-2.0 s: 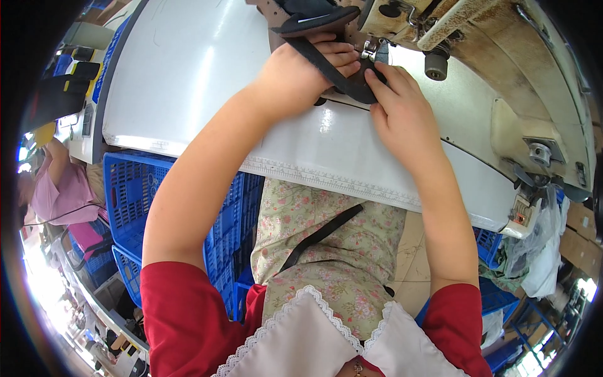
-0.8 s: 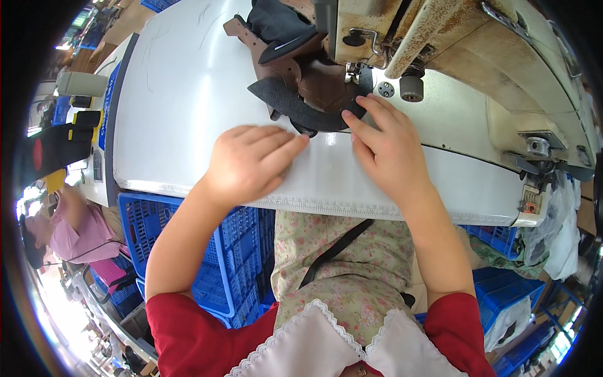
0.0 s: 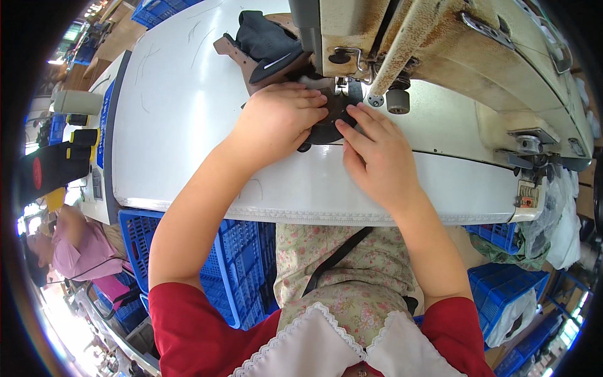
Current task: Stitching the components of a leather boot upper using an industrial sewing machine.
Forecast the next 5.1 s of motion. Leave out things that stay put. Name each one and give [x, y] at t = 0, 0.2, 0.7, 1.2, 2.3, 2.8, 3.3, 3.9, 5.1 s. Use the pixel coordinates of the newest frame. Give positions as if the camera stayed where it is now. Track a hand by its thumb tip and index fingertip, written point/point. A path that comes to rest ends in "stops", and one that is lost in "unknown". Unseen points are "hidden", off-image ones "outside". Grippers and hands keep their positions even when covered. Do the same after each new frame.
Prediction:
brown leather boot upper with black lining: [287, 72] [284, 71] [285, 69] [280, 61] [273, 69] [268, 71] [262, 72] [258, 74] [255, 72]
left hand: [300, 122]/[323, 112] [300, 121]/[321, 109] [302, 119]/[323, 106] [302, 107]/[322, 95] [309, 114]/[321, 101] [312, 112]/[321, 101] [320, 111]/[323, 103] [323, 108]/[326, 97] [267, 114]/[288, 89]
right hand: [350, 146]/[344, 125] [351, 144]/[344, 119] [352, 147]/[346, 123] [350, 142]/[344, 115] [345, 141]/[349, 122] [347, 137]/[352, 119] [348, 133]/[355, 112] [346, 130]/[349, 108] [332, 134]/[332, 120]

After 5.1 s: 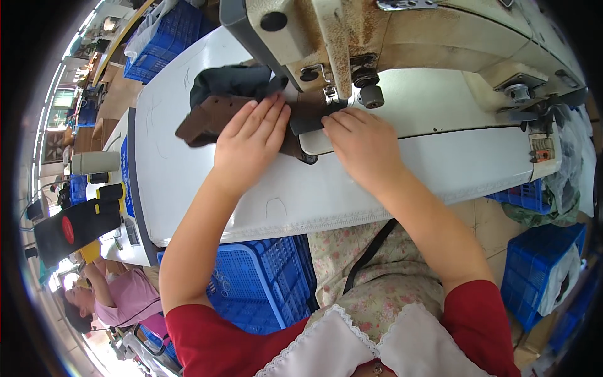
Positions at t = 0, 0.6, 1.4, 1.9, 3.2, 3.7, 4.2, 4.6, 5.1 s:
brown leather boot upper with black lining: [250, 99] [258, 115] [267, 132] [277, 135] [252, 116] [250, 114] [262, 114] [273, 132] [281, 137]
left hand: [272, 133]/[283, 107] [293, 146]/[294, 123] [317, 149]/[314, 126] [330, 144]/[322, 123] [311, 125]/[308, 124] [310, 141]/[310, 119] [308, 141]/[302, 116] [325, 154]/[319, 128] [330, 158]/[321, 136]
right hand: [335, 137]/[331, 123] [340, 138]/[339, 121] [349, 133]/[342, 113] [358, 126]/[345, 112] [345, 126]/[340, 106] [340, 137]/[337, 113] [355, 138]/[354, 110] [341, 129]/[339, 122] [347, 135]/[346, 128]

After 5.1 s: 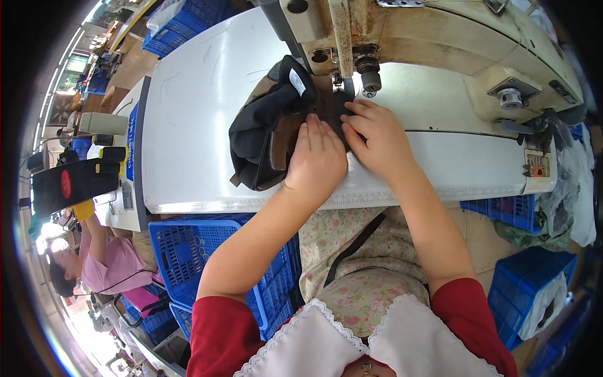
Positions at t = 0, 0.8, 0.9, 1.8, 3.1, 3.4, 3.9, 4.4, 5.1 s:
brown leather boot upper with black lining: [285, 121] [288, 119] [290, 117] [289, 118] [289, 109] [289, 108] [290, 98] [285, 92] [283, 77]
left hand: [328, 146]/[322, 125] [341, 143]/[334, 122] [343, 140]/[335, 119] [341, 142]/[335, 119] [338, 134]/[335, 116] [339, 134]/[337, 116] [338, 127]/[337, 109] [328, 123]/[332, 101] [316, 113]/[329, 94]
right hand: [347, 127]/[346, 120] [352, 119]/[353, 112] [354, 116]/[355, 109] [358, 120]/[356, 108] [376, 110]/[355, 98] [382, 110]/[355, 99] [376, 104]/[357, 93] [379, 98]/[353, 89] [379, 93]/[353, 86]

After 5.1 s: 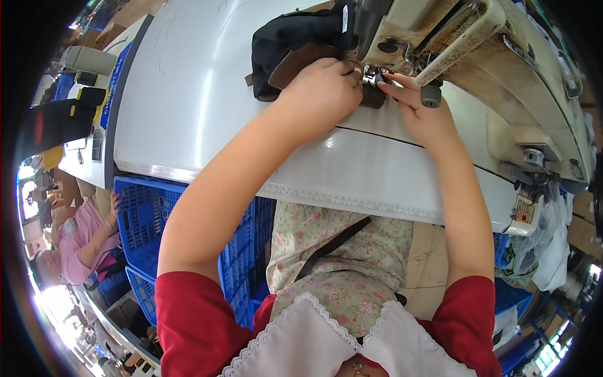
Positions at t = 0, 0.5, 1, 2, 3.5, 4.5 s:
brown leather boot upper with black lining: [309, 49] [300, 51] [301, 46] [302, 39] [312, 29] [302, 27]
left hand: [335, 99]/[355, 83] [339, 106]/[356, 93] [337, 100]/[354, 90] [327, 85]/[349, 78] [329, 72]/[352, 69] [316, 78]/[339, 72]
right hand: [405, 98]/[382, 83] [405, 97]/[377, 83] [399, 97]/[375, 85] [397, 97]/[375, 82] [401, 99]/[375, 77] [385, 101]/[390, 105]

